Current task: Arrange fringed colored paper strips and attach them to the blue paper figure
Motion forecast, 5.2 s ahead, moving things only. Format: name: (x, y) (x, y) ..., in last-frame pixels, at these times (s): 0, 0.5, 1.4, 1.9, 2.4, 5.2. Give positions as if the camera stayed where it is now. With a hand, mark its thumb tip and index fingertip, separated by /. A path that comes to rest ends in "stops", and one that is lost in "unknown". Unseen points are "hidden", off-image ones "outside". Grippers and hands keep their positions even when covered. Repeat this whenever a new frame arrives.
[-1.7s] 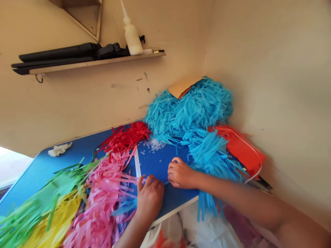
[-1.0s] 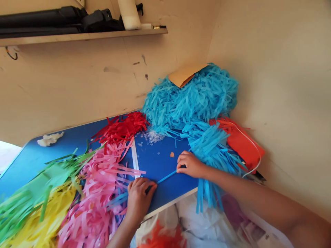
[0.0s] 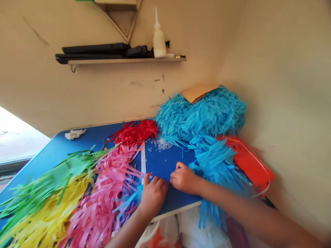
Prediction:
blue fringed paper strip: (169, 183) (172, 211) (161, 240) (163, 240) (179, 229) hidden
thin white ribbon: (260, 163) (260, 163) (260, 163) (260, 163) (260, 163) (257, 183)
left hand: (166, 181)/(168, 184) (164, 210)/(171, 210) (156, 218)/(159, 222) (163, 215)/(164, 220) (179, 221)/(182, 223) unknown
right hand: (171, 179)/(175, 182) (172, 213)/(175, 215) (166, 166)/(162, 163) (168, 200)/(165, 200) (184, 217)/(184, 213) (244, 142)/(246, 142)

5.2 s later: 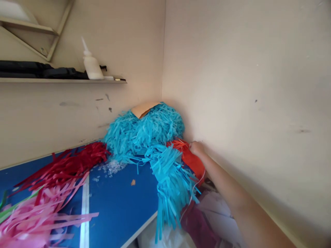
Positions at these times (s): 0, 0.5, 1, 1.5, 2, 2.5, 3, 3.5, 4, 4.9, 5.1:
thin white ribbon: (202, 176) (192, 177) outside outside outside (184, 171) (171, 150) stops
right hand: (187, 146)/(189, 145) (181, 165)/(183, 168) outside outside (146, 225)/(148, 234) (195, 130)/(192, 130) (97, 170)/(94, 171) (95, 157)/(92, 157) (86, 170)/(83, 164) (104, 143)/(101, 144) (103, 143)/(100, 144)

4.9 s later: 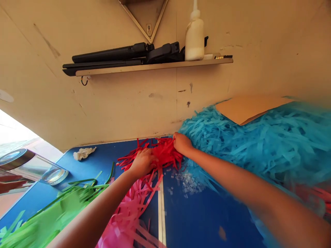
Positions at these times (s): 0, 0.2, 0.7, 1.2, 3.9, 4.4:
red fringed paper strip: hidden hidden hidden (139, 140) outside outside
right hand: (177, 140)/(174, 139) (176, 140)/(173, 140) (163, 153)/(160, 147) (155, 173)/(161, 164) unknown

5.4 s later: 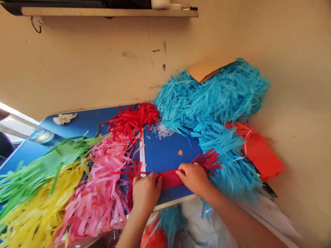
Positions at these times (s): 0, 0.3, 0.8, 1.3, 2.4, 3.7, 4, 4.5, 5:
left hand: (159, 176)/(157, 180) (159, 176)/(157, 175) (163, 192)/(168, 182) (159, 181)/(162, 182) (159, 177)/(163, 180) (159, 177)/(158, 182) (158, 175)/(155, 180) (164, 179)/(165, 178) (163, 174)/(163, 177)
right hand: (178, 170)/(180, 173) (179, 170)/(182, 172) (182, 179)/(182, 181) (180, 176)/(179, 177) (177, 174)/(178, 176) (181, 168)/(183, 170) (182, 168)/(185, 169) (174, 170)/(177, 173) (171, 173)/(171, 172)

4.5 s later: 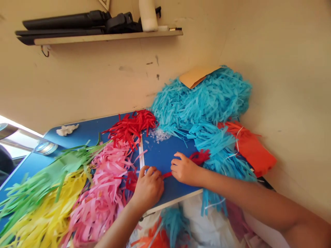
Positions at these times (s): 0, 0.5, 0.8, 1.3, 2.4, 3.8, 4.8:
red fringed paper strip: (168, 175) (166, 176) (168, 177) (169, 176) (169, 196) hidden (167, 222)
left hand: (163, 180)/(164, 180) (162, 176)/(163, 179) (159, 181)/(161, 182) (157, 179)/(157, 183) (159, 198)/(168, 194) unknown
right hand: (172, 171)/(176, 174) (169, 174)/(169, 174) (175, 171)/(177, 174) (179, 168)/(182, 170) (167, 195)/(168, 204) (156, 146)/(158, 143) (165, 197)/(164, 197)

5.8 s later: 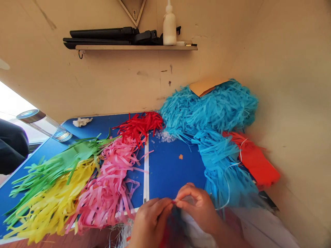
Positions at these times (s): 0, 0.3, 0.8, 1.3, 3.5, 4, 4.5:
red fringed paper strip: (171, 210) (173, 208) (176, 210) (176, 211) hidden hidden (173, 231)
thin white ribbon: (233, 165) (233, 165) (233, 165) (233, 165) (234, 181) (204, 200) (186, 206)
left hand: (170, 206)/(175, 205) (172, 207)/(175, 208) (173, 210)/(176, 209) (176, 214)/(177, 210) unknown
right hand: (175, 202)/(176, 202) (176, 201)/(176, 205) (176, 205)/(179, 208) (181, 206)/(185, 210) (241, 153)/(237, 156) (212, 172)/(210, 175) (192, 206)/(192, 215)

